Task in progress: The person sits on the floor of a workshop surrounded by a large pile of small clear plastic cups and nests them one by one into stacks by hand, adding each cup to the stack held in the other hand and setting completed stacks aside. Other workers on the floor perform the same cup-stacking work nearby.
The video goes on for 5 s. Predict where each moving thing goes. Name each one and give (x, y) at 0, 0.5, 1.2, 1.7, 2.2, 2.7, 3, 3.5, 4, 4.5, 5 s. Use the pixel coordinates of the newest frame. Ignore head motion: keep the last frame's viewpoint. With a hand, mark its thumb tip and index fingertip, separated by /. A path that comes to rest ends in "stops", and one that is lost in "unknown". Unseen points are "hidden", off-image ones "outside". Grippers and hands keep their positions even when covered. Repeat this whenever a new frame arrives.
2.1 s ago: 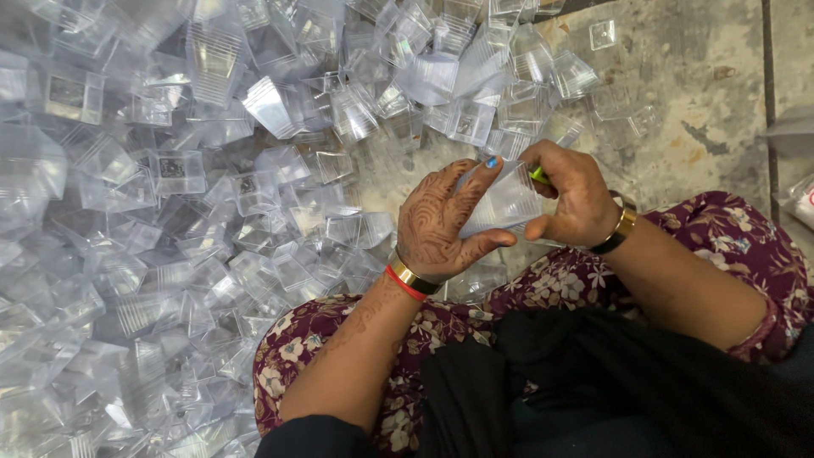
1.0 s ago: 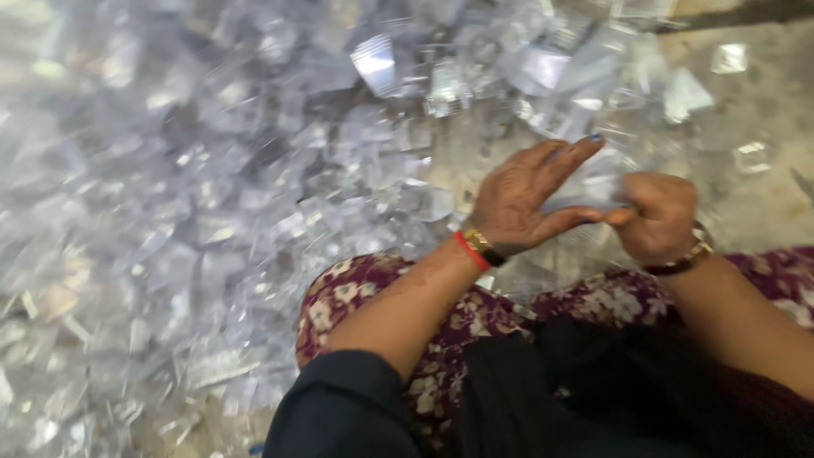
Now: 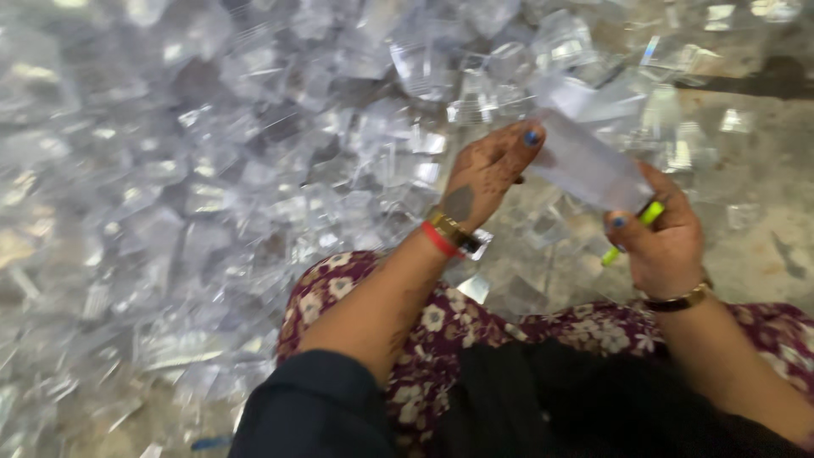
stack of clear plastic cups: (588, 165) (610, 176) (603, 190) (570, 213) (592, 217) (709, 215) outside outside outside stops
neon green cutter: (633, 232) (640, 239) (655, 264) (601, 244) (574, 285) outside outside outside (630, 259) (567, 258) (590, 203)
left hand: (535, 141)/(541, 137) (553, 193)/(567, 175) (552, 199)/(568, 178) (558, 188)/(555, 168) (549, 182)/(554, 142) (531, 180)/(522, 129) (525, 193)/(521, 142) (509, 210)/(500, 156) (465, 238)/(466, 211) (501, 199)/(510, 181) (543, 183)/(538, 172)
right hand: (619, 217)/(639, 172) (634, 227)/(662, 170) (611, 236)/(660, 221) (581, 255)/(596, 182) (603, 214)/(597, 162) (701, 251)/(707, 198) (767, 257)/(784, 239) (799, 248)/(811, 237) (563, 239)/(561, 230) (535, 258)/(567, 206) (550, 200)/(573, 166)

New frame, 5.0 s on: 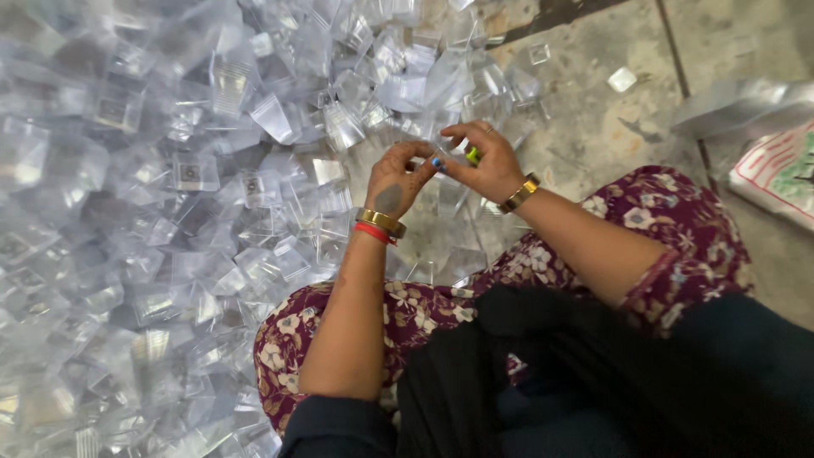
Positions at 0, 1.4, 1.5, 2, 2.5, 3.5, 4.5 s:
neon green cutter: (472, 154) (478, 165) (487, 156) (492, 166) (506, 184) (482, 159) (496, 131)
stack of clear plastic cups: (448, 155) (455, 167) (457, 150) (501, 137) (487, 162) (473, 181) (476, 153)
left hand: (431, 157)/(426, 151) (435, 166)/(440, 157) (424, 153)/(430, 144) (441, 204)/(452, 191) (434, 193)/(437, 187) (442, 166)/(446, 154) (442, 190)/(443, 181)
right hand: (441, 167)/(444, 133) (448, 178)/(448, 140) (456, 160)/(456, 131) (528, 82)/(492, 112) (481, 119)/(477, 131) (454, 171)/(442, 144) (467, 133)/(461, 109)

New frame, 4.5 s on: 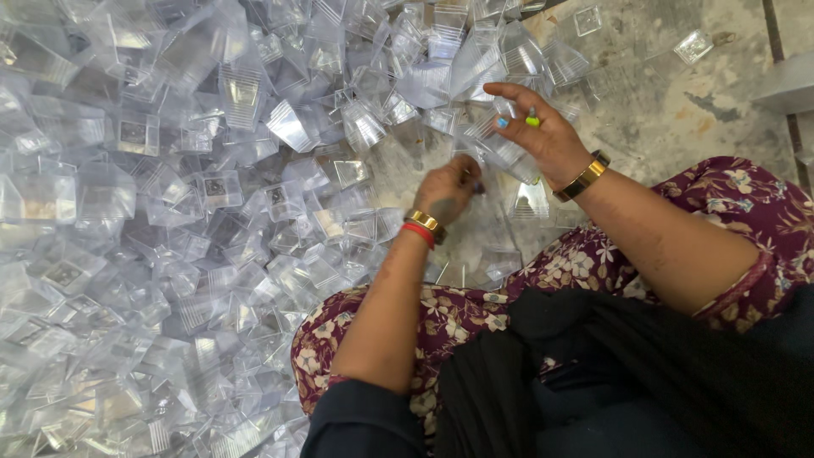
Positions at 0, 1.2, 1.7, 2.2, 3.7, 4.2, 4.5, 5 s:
neon green cutter: (532, 122) (522, 168) (522, 140) (552, 105) (549, 106) (518, 144) (526, 133) (519, 138)
stack of clear plastic cups: (509, 148) (540, 113) (515, 175) (526, 140) (521, 140) (504, 176) (498, 159) (500, 170)
small clear plastic cup: (350, 172) (350, 172) (350, 172) (350, 172) (350, 172) (350, 172) (336, 157) (445, 133)
left hand: (472, 180)/(472, 171) (390, 129)/(394, 127) (438, 141)/(446, 138) (472, 194)/(461, 191) (470, 203)/(475, 199) (427, 146)/(440, 152) (373, 167)/(358, 155) (432, 141)/(429, 125)
right hand: (498, 127)/(491, 98) (575, 61)/(538, 78) (489, 152)/(477, 132) (520, 96)/(513, 96) (511, 107)/(511, 97) (485, 162)/(482, 143) (491, 146)/(484, 130) (485, 151)/(488, 130)

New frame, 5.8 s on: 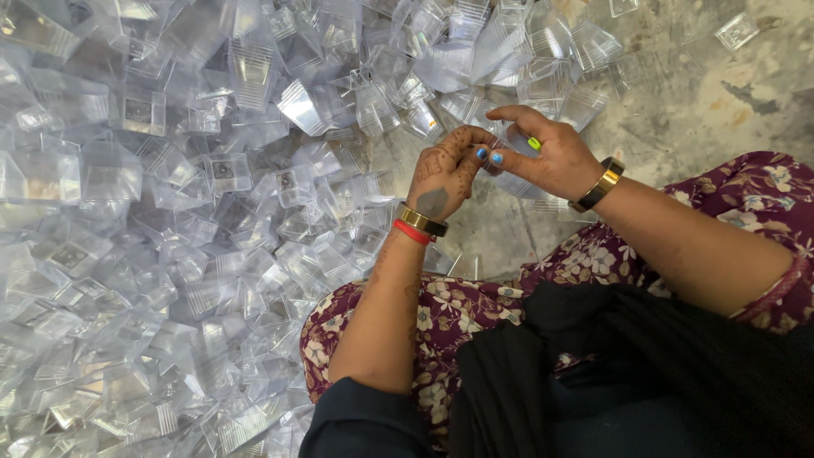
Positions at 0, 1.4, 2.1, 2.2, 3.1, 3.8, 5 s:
left hand: (484, 148)/(491, 142) (380, 116)/(371, 109) (459, 121)/(462, 116) (434, 114)/(435, 110) (421, 127)/(400, 117) (420, 111)/(411, 88) (455, 128)/(454, 125)
right hand: (496, 158)/(494, 115) (521, 116)/(502, 124) (498, 157)/(494, 134) (504, 147)/(499, 125) (503, 136)/(497, 123) (514, 121)/(490, 112) (504, 145)/(493, 126)

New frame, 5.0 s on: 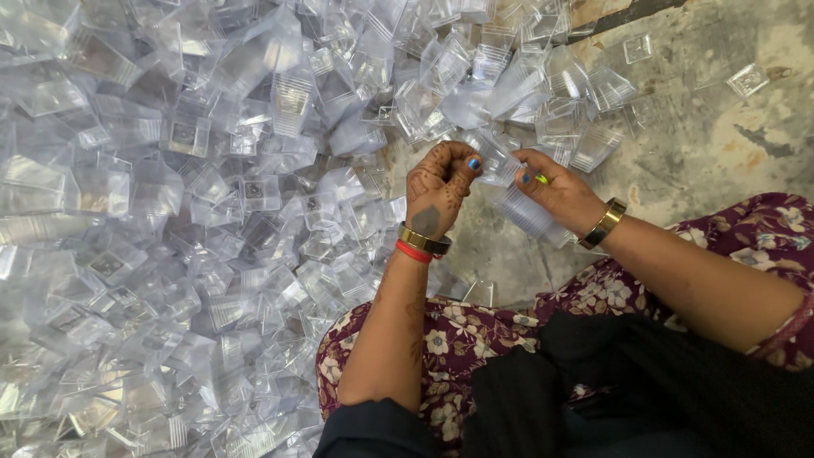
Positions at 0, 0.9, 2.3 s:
neon green cutter: (542, 179) (540, 183) (539, 242)
stack of clear plastic cups: (532, 209) (526, 208) (545, 185)
left hand: (476, 160)/(475, 157) (492, 181)/(498, 171) (456, 179)/(448, 183)
right hand: (522, 177)/(510, 158) (514, 185)/(502, 148) (572, 124)/(509, 136)

